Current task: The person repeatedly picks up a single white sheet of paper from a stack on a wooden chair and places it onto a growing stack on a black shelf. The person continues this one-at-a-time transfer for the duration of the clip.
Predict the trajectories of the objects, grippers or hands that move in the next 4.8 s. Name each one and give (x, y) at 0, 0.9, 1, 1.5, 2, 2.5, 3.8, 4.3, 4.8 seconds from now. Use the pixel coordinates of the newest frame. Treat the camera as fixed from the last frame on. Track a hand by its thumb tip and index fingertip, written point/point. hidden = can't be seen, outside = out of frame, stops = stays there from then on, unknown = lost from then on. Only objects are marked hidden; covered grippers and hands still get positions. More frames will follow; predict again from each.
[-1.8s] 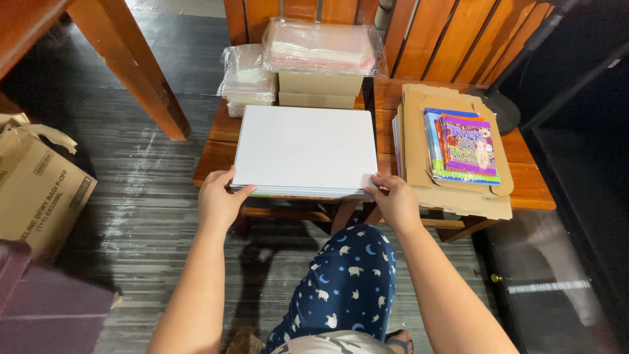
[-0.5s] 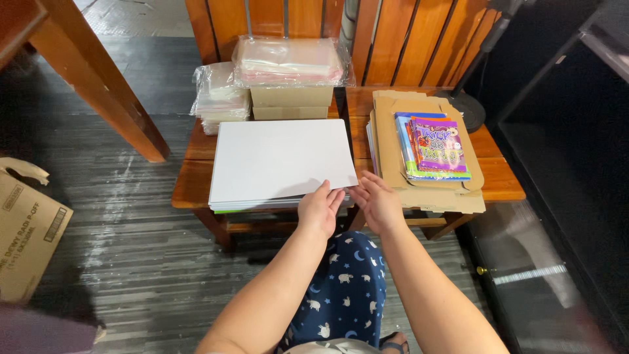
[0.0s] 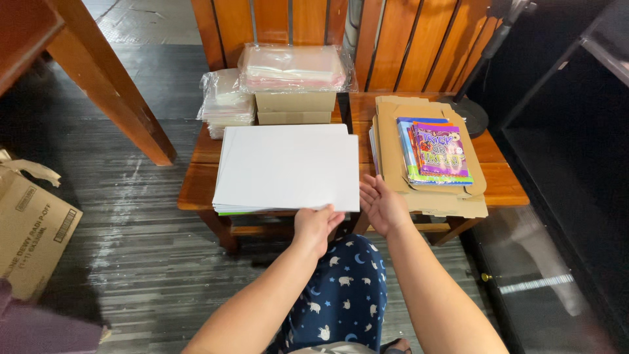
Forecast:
white sheet of paper: (288, 172) (308, 172) (306, 169) (311, 168) (317, 173) (395, 167) outside outside outside
left hand: (332, 202)/(323, 204) (264, 200)/(252, 178) (258, 191)/(253, 179) (260, 175)/(260, 167) (264, 178)/(266, 165) (330, 170)/(335, 152) outside outside outside
right hand: (380, 174)/(365, 174) (363, 215)/(363, 188) (359, 209)/(358, 187) (362, 188)/(362, 175) (367, 195)/(367, 177) (458, 207)/(461, 181) outside outside outside

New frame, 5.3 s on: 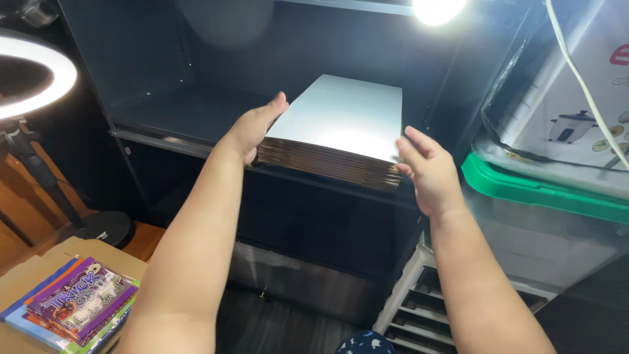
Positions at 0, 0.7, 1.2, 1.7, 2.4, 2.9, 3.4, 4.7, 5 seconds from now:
left hand: (292, 90)/(296, 105) (289, 133)/(279, 109) (297, 123)/(285, 105) (298, 118)/(286, 106) (294, 117)/(289, 110) (301, 157)/(287, 128) (216, 293)/(210, 279) outside outside
right hand: (396, 140)/(407, 129) (379, 159)/(401, 138) (381, 145)/(399, 132) (384, 139)/(398, 132) (393, 140)/(399, 132) (377, 171)/(390, 149) (281, 251)/(279, 242) outside outside

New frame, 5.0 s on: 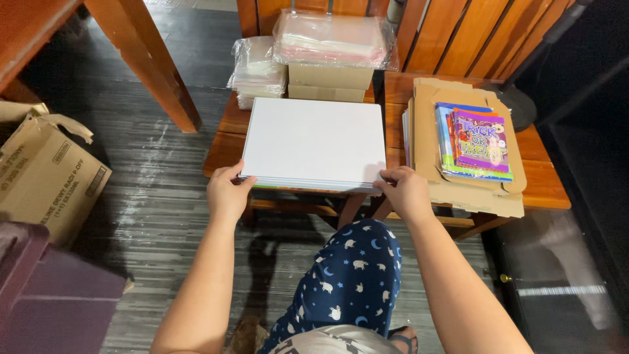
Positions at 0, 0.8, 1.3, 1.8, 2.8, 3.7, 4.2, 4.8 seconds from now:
white sheet of paper: (314, 140) (316, 139) (317, 140) (317, 139) (324, 156) (341, 166) (344, 165) (360, 167)
left hand: (255, 180)/(241, 163) (259, 176)/(243, 163) (258, 169)/(242, 159) (259, 154)/(264, 158) (321, 186)/(310, 169) (286, 170)/(286, 158) (288, 167)/(288, 150) (307, 172)/(305, 156)
right hand: (378, 185)/(382, 173) (378, 184)/(381, 176) (378, 184)/(387, 170) (376, 187)/(386, 172) (426, 169)/(412, 165) (393, 201)/(394, 180) (394, 187)/(396, 175) (408, 195)/(407, 177)

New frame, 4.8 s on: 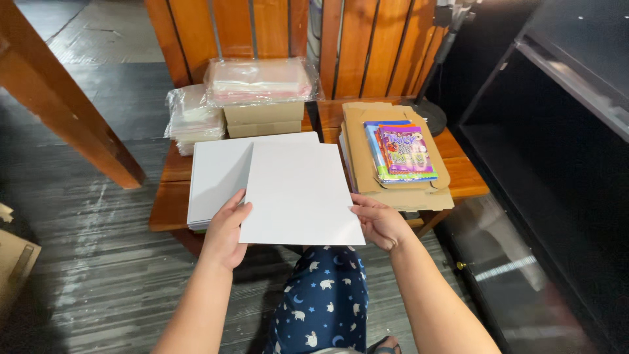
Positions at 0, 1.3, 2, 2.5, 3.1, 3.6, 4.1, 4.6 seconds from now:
white sheet of paper: (300, 192) outside outside outside outside outside outside outside
left hand: (249, 206)/(246, 191) (589, 179)/(617, 81) outside outside outside outside outside outside
right hand: (347, 208)/(344, 193) outside outside outside outside outside outside outside

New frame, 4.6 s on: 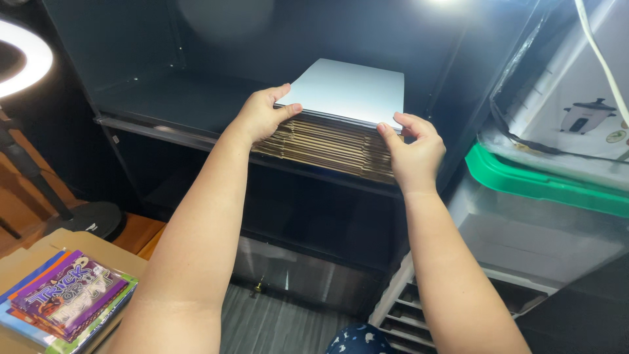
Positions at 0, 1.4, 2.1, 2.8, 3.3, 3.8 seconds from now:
left hand: (302, 107)/(287, 87) (312, 152)/(282, 108) (208, 298)/(200, 274) outside outside outside
right hand: (381, 125)/(397, 117) (389, 163)/(404, 134) (278, 224)/(273, 217) outside outside outside

